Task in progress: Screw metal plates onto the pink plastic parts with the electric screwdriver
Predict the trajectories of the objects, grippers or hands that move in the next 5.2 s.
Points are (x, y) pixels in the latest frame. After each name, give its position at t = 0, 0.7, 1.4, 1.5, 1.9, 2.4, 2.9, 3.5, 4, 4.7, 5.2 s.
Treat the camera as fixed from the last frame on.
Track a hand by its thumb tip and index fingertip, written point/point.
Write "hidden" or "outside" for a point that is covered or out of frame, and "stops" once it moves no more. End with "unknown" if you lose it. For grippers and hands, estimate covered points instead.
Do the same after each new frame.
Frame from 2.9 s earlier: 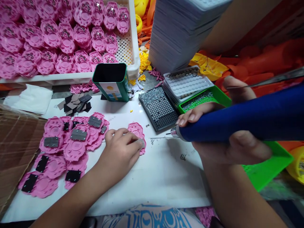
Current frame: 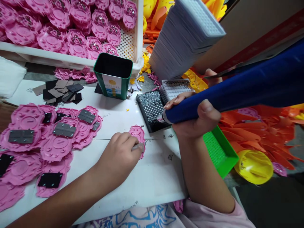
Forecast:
blue electric screwdriver: (235, 91) (241, 89) (207, 140) (201, 141) (197, 139) (188, 145) (198, 142) (224, 104) (220, 102) (205, 132) (197, 134)
pink plastic part: (137, 141) (137, 141) (138, 140) (138, 141) (138, 141) (138, 141) (138, 143) (140, 153) (144, 151) (140, 144) (141, 144)
light gray metal plate: (139, 147) (139, 147) (140, 147) (139, 147) (140, 147) (140, 147) (141, 143) (145, 152) (148, 152) (144, 143) (144, 143)
left hand: (136, 149)/(140, 151) (137, 150)/(140, 151) (141, 150)/(140, 150) (140, 150)/(140, 151) (141, 151)/(141, 150) (141, 151)/(142, 153) (143, 152)/(140, 154) (138, 156)/(147, 152) (139, 155)/(148, 150) (135, 146)/(138, 147) (136, 146)/(138, 146)
right hand: (200, 102)/(195, 100) (206, 101)/(193, 102) (219, 160)/(204, 109) (217, 159)/(202, 109) (211, 157)/(199, 127) (202, 169)/(181, 136) (213, 166)/(199, 110) (204, 104)/(199, 92) (200, 102)/(192, 101) (226, 148)/(206, 104) (216, 150)/(197, 110)

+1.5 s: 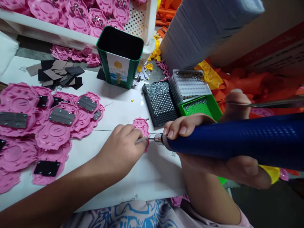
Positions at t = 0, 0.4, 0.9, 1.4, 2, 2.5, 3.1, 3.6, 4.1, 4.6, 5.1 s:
blue electric screwdriver: (235, 139) (228, 137) (221, 144) (233, 141) (268, 94) (262, 92) (238, 129) (225, 130) (252, 111) (285, 88) (275, 87)
pink plastic part: (141, 134) (141, 134) (141, 134) (140, 136) (142, 147) (146, 145) (143, 137) (144, 137) (144, 136) (147, 142) (146, 143)
light gray metal plate: (142, 141) (143, 141) (142, 140) (144, 136) (147, 146) (151, 146) (147, 136) stops
left hand: (143, 144)/(143, 144) (143, 145)/(144, 144) (144, 144)/(144, 146) (145, 146)/(142, 148) (140, 149)/(150, 147) (141, 149)/(151, 145) (138, 139)/(140, 141) (139, 139)/(141, 140) (141, 143)/(141, 141) (141, 144)/(144, 140) (143, 160)/(150, 140)

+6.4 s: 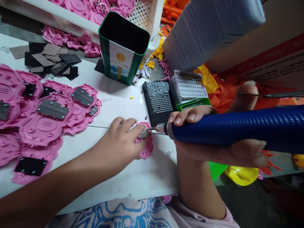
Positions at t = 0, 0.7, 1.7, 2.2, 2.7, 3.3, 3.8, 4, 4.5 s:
blue electric screwdriver: (237, 128) (232, 132) outside outside (243, 129) (237, 129) (232, 131) (228, 132) (247, 131)
right hand: (261, 143)/(250, 98) (226, 158)/(200, 130) (245, 98)/(214, 96) (299, 111)/outside (260, 149)/(246, 121) (261, 143)/(252, 93) (251, 147)/(241, 97) (246, 150)/(240, 99) (242, 148)/(247, 102)

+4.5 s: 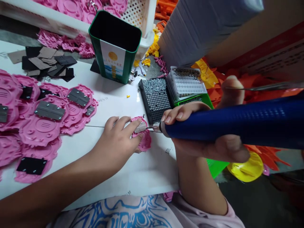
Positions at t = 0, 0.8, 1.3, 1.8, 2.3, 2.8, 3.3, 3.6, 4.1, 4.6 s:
blue electric screwdriver: (235, 124) (242, 129) (229, 126) (278, 114) (258, 109) (236, 112) (240, 118) (243, 110) (272, 102) (297, 102)
pink plastic part: (142, 134) (131, 146) outside outside stops
light gray metal plate: (140, 127) (126, 133) outside hidden hidden hidden hidden hidden hidden outside
pink plastic part: hidden hidden hidden hidden hidden hidden hidden outside (114, 59) (113, 142)
left hand: (139, 144)/(139, 137) (129, 162)/(125, 147) outside outside outside outside outside outside (67, 142)/(83, 99) (95, 179)/(100, 157)
right hand: (231, 141)/(234, 93) (235, 136)/(240, 86) (224, 128)/(223, 86) (238, 130)/(216, 84) (228, 124)/(203, 92) (202, 119)/(195, 94) (197, 122)/(194, 94) (207, 119)/(188, 109) (239, 117)/(205, 96) (240, 122)/(203, 110)

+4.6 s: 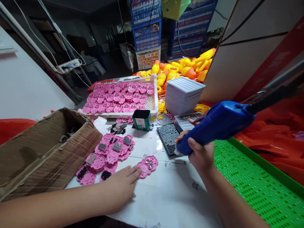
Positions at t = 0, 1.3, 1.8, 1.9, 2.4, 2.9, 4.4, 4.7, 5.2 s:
blue electric screwdriver: (214, 126) (222, 124) (228, 121) (222, 119) (220, 129) (201, 132) (190, 133) (191, 134) (195, 134)
pink plastic part: (146, 167) (148, 165) (148, 165) (148, 165) (150, 167) (157, 174) stops
dark gray metal plate: hidden (132, 127) (151, 157) (152, 161) (155, 164) (159, 169) (161, 169) stops
left hand: (135, 194)/(139, 180) (134, 129)/(134, 122) (147, 156)/(152, 160) (148, 159)/(153, 163) (150, 162)/(157, 166) (157, 167)/(162, 171) (160, 167)/(163, 171) stops
right hand: (187, 137)/(184, 136) (189, 137)/(186, 132) (190, 137)/(186, 128) (189, 137)/(187, 131) (205, 131)/(205, 125) (193, 130)/(197, 133) (194, 132)/(193, 130) (195, 130)/(193, 128) (198, 130)/(193, 134)

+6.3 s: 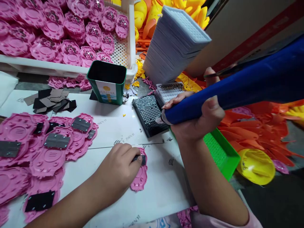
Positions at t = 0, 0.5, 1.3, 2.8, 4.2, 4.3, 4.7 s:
blue electric screwdriver: (235, 87) (217, 88) (226, 119) (196, 157) (198, 165) (199, 164) (206, 165)
left hand: (138, 160)/(140, 162) (137, 159)/(138, 162) (135, 159)/(137, 165) (138, 161)/(134, 168) (138, 162)/(135, 169) (138, 162)/(135, 169) (142, 163)/(140, 162)
right hand: (207, 96)/(197, 90) (192, 100)/(191, 82) (261, 128)/(218, 83) (219, 174)/(195, 120) (249, 198)/(205, 124) (248, 193)/(207, 123) unknown

